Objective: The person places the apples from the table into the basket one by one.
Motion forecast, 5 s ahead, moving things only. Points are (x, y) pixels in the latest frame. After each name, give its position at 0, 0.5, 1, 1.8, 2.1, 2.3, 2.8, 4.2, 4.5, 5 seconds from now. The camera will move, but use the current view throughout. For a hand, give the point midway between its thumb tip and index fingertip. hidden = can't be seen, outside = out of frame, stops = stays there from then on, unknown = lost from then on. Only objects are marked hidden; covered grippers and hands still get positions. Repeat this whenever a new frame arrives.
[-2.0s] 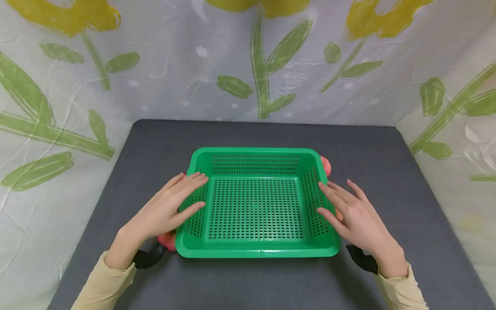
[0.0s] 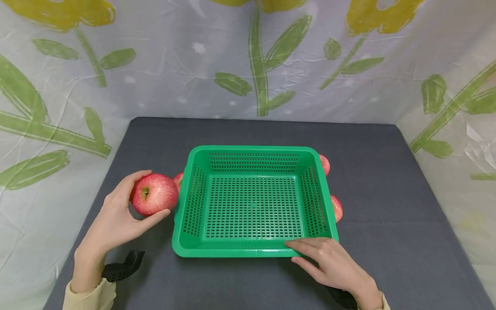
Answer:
red apple: (154, 195) (215, 177) (234, 180) (233, 188) (234, 188) (233, 189) (229, 189) stops
red and yellow apple: (179, 182) (179, 182) (179, 182) (179, 182) (179, 182) (179, 182) (179, 182) (178, 187) (175, 188) (152, 187)
left hand: (157, 193) (217, 179) (235, 182) (233, 189) (234, 190) (236, 187) (182, 168) (186, 185) (180, 188) (154, 186)

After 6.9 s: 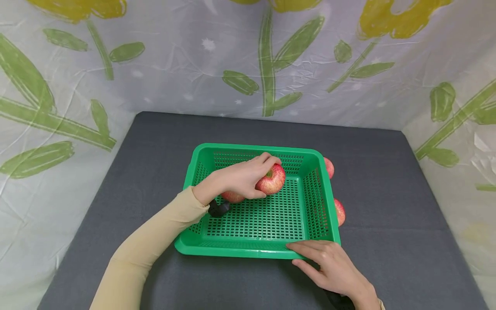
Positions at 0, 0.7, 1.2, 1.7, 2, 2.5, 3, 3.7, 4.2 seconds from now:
red and yellow apple: (270, 178) (272, 188) (270, 189) (271, 191) stops
left hand: (269, 180) (271, 189) (269, 190) (268, 191) (267, 191) (236, 175) (169, 190) (181, 195) (181, 195)
right hand: (284, 255) (284, 254) (284, 255) (285, 256) (285, 257) (286, 257) (286, 258) (301, 245) (331, 216)

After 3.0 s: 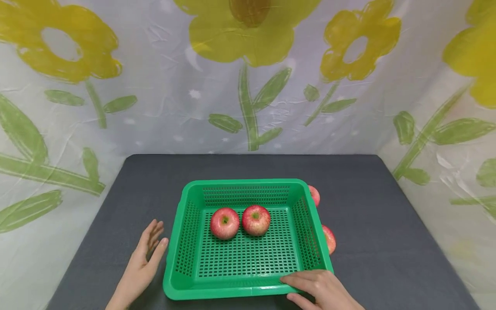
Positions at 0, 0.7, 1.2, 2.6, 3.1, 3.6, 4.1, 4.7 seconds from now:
large red and yellow apple: (329, 239) (329, 239) (329, 239) (350, 215) (292, 210) (239, 235) (222, 258) (221, 265)
left hand: (159, 226) (171, 230) stops
right hand: (279, 287) (292, 271) (321, 239) (340, 209) (281, 208) (227, 238) (212, 259) (214, 267)

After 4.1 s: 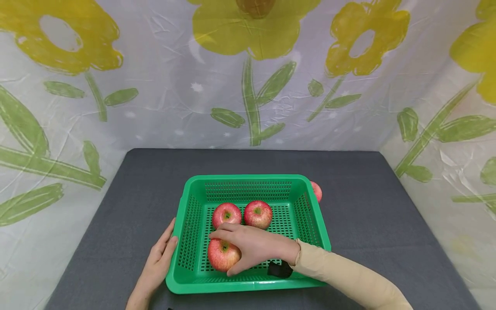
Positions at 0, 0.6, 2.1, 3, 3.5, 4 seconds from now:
right hand: (214, 255) (216, 262) (297, 184) (308, 192) (300, 191) (302, 191)

